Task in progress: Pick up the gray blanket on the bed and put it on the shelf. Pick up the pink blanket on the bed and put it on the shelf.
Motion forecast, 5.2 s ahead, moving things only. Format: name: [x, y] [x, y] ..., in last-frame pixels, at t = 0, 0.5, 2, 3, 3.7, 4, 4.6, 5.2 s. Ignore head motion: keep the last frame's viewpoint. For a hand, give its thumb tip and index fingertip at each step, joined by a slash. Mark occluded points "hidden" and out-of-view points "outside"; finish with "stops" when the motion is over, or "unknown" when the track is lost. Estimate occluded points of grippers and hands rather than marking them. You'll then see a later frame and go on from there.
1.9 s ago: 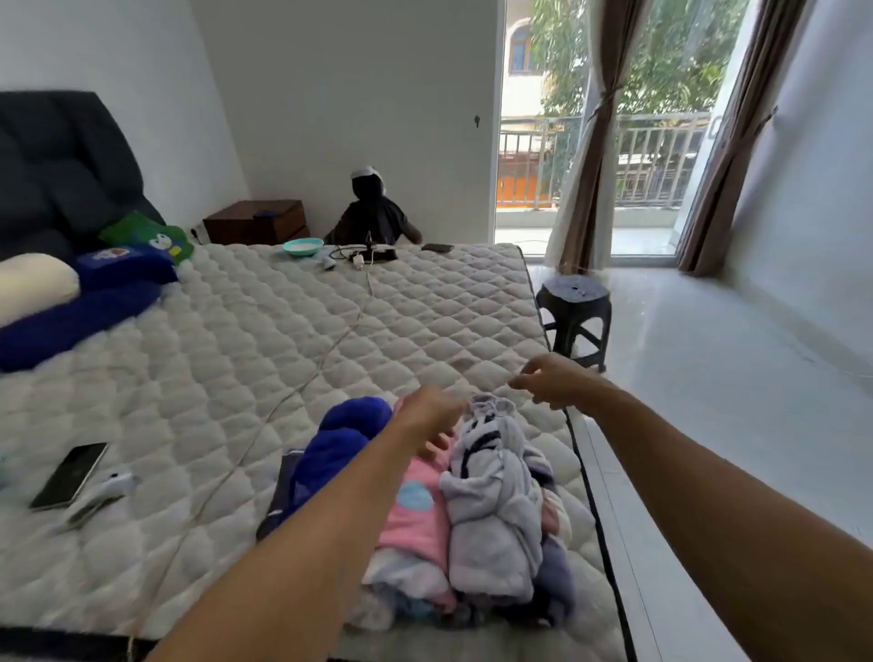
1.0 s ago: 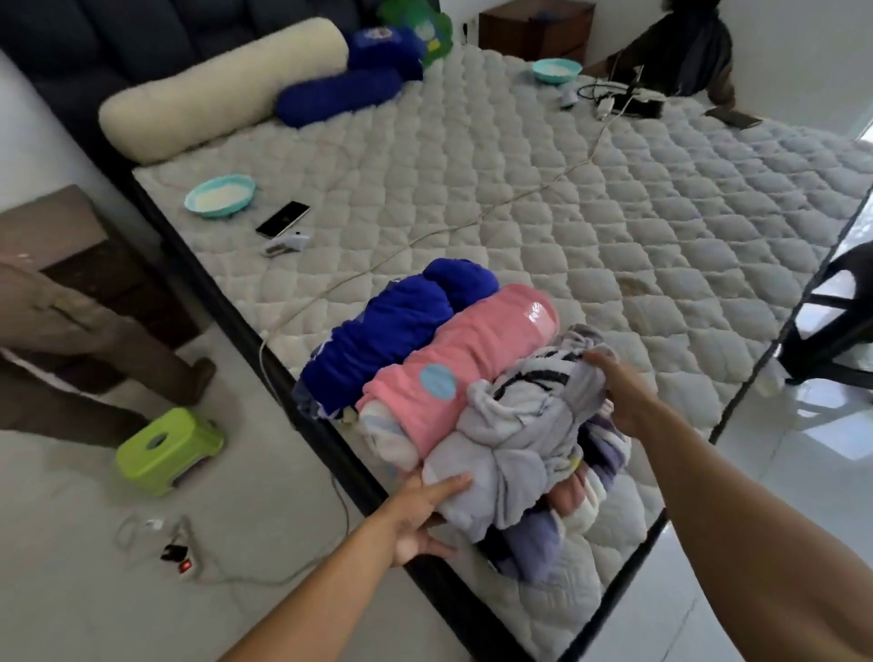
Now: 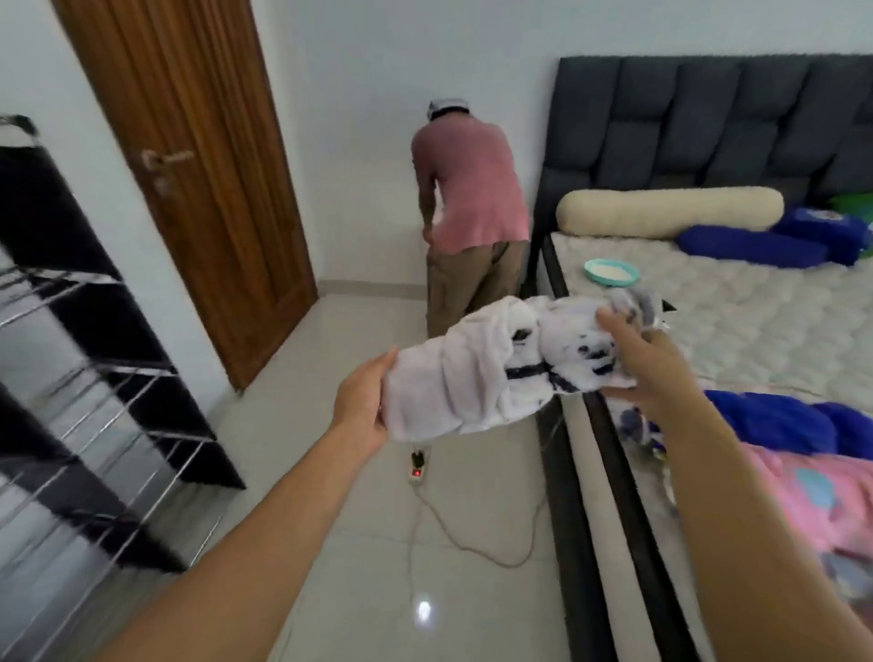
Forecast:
light gray fluffy rolled blanket: [511, 366] [208, 273] [36, 258] [50, 252] [51, 232] stops
left hand: [399, 353]/[410, 359] [116, 329]/[137, 340] [75, 261]/[17, 254] [90, 266]/[47, 244] [236, 248]/[236, 245] [398, 307]/[403, 303] [673, 456]/[662, 458] [778, 468]/[747, 490]
right hand: [599, 306]/[604, 325] [252, 216]/[248, 206] [16, 239]/[40, 231] [35, 232]/[38, 222] [249, 251]/[261, 252] [435, 315]/[444, 323] [731, 525]/[734, 540] outside

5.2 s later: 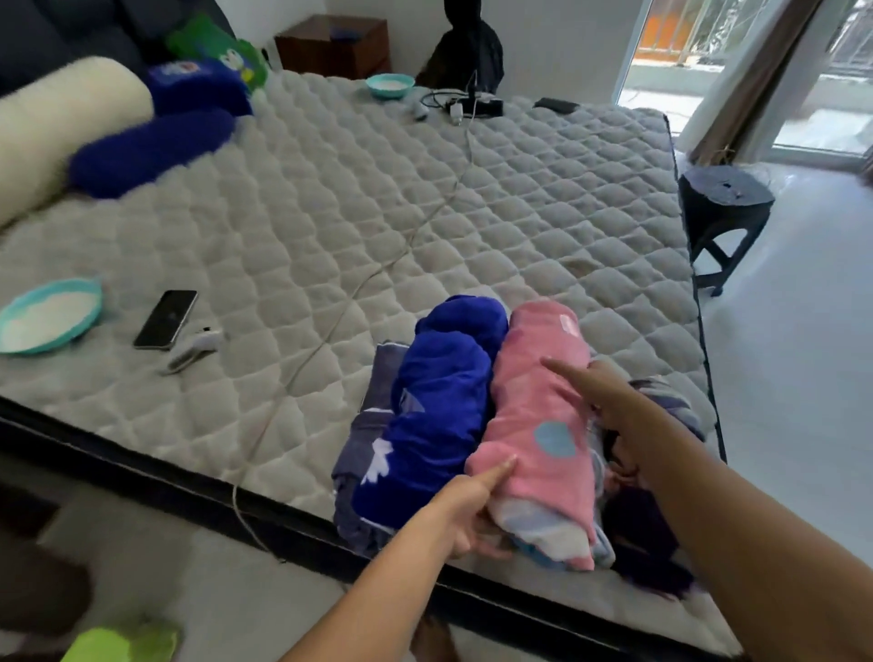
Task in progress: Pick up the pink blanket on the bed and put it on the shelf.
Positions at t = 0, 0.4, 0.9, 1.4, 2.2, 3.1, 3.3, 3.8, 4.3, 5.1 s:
pink rolled blanket with blue dot: [542, 430] [552, 436] [557, 438] outside hidden hidden hidden hidden hidden hidden
left hand: [519, 460]/[507, 485] [534, 476]/[525, 480] [554, 546]/[516, 520] outside unknown
right hand: [533, 356]/[573, 374] [547, 390]/[572, 398] [586, 411]/[588, 396] outside unknown

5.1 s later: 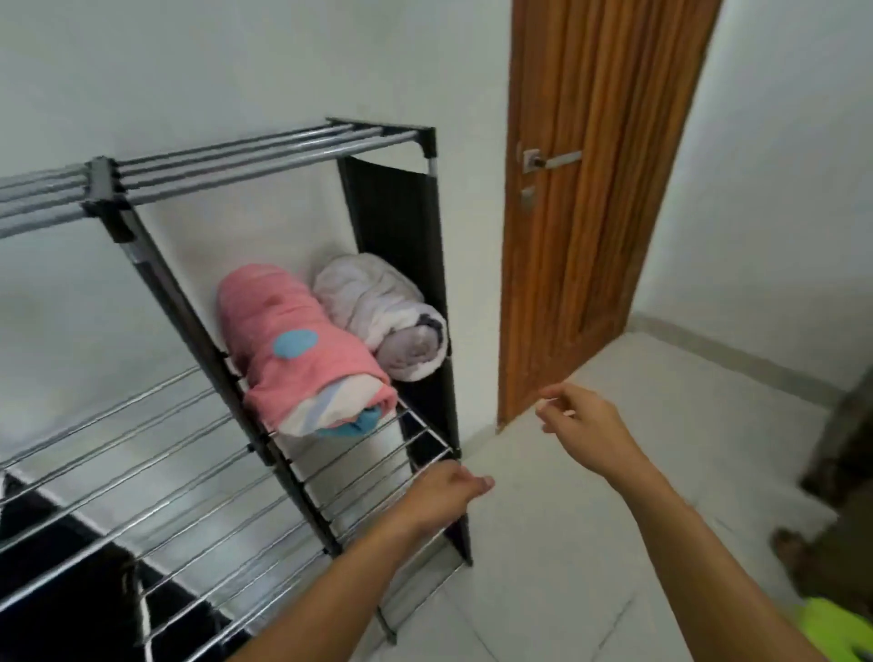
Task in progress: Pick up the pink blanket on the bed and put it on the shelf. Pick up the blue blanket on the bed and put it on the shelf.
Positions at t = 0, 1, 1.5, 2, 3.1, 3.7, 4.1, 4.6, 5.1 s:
royal blue rolled blanket: hidden hidden hidden hidden hidden outside outside [91, 527] [86, 460]

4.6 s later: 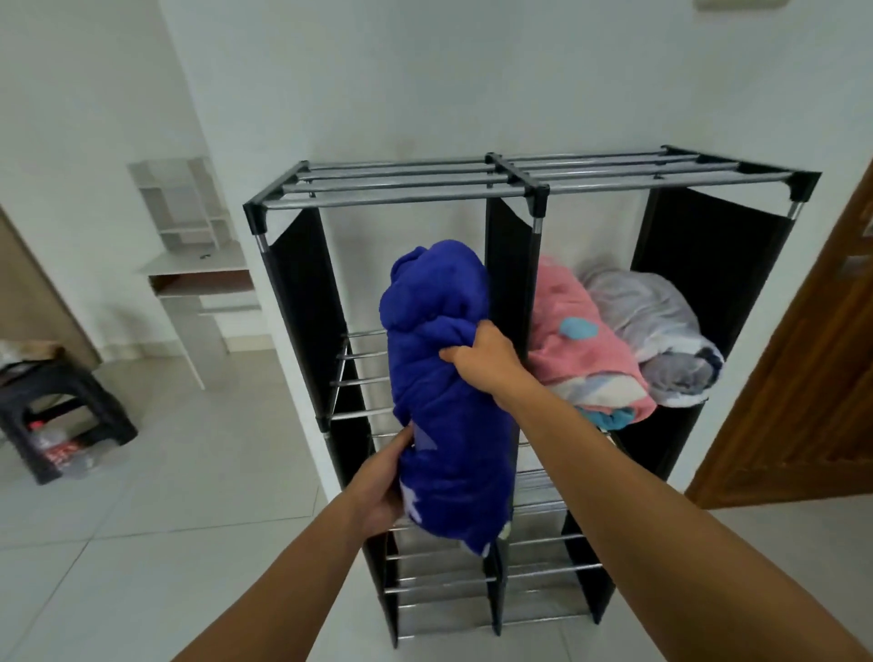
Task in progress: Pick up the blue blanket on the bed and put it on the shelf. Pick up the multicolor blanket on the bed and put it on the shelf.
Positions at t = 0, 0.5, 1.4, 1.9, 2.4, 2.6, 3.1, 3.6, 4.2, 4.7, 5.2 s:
royal blue rolled blanket: [447, 393] [446, 351] [453, 357] [459, 357] [459, 376] hidden hidden hidden hidden hidden hidden
left hand: [425, 423]/[444, 434] [417, 354]/[435, 367] [445, 365]/[442, 387] [451, 440]/[444, 446] outside outside unknown
right hand: [445, 347]/[462, 331] [455, 298]/[471, 286] [454, 324]/[469, 307] [495, 374]/[499, 364] outside unknown

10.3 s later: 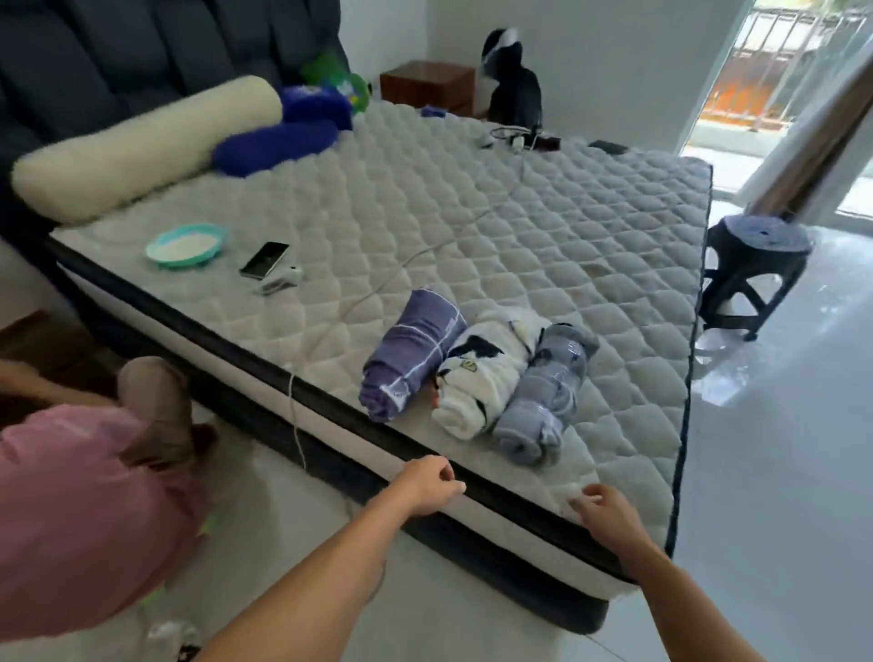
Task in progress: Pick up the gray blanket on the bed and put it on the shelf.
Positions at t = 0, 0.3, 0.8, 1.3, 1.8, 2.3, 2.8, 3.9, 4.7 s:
gray rolled blanket with white grid lines: [544, 393] [544, 393] [544, 391] [558, 380] [470, 311] outside hidden hidden hidden
left hand: [465, 485]/[452, 489] [495, 446]/[474, 432] [526, 408]/[508, 439] [535, 396]/[527, 421] [443, 356]/[446, 363] outside unknown
right hand: [566, 499]/[577, 497] [562, 451]/[568, 463] [541, 356]/[573, 378] [559, 347]/[571, 363] [482, 275]/[458, 284] outside unknown

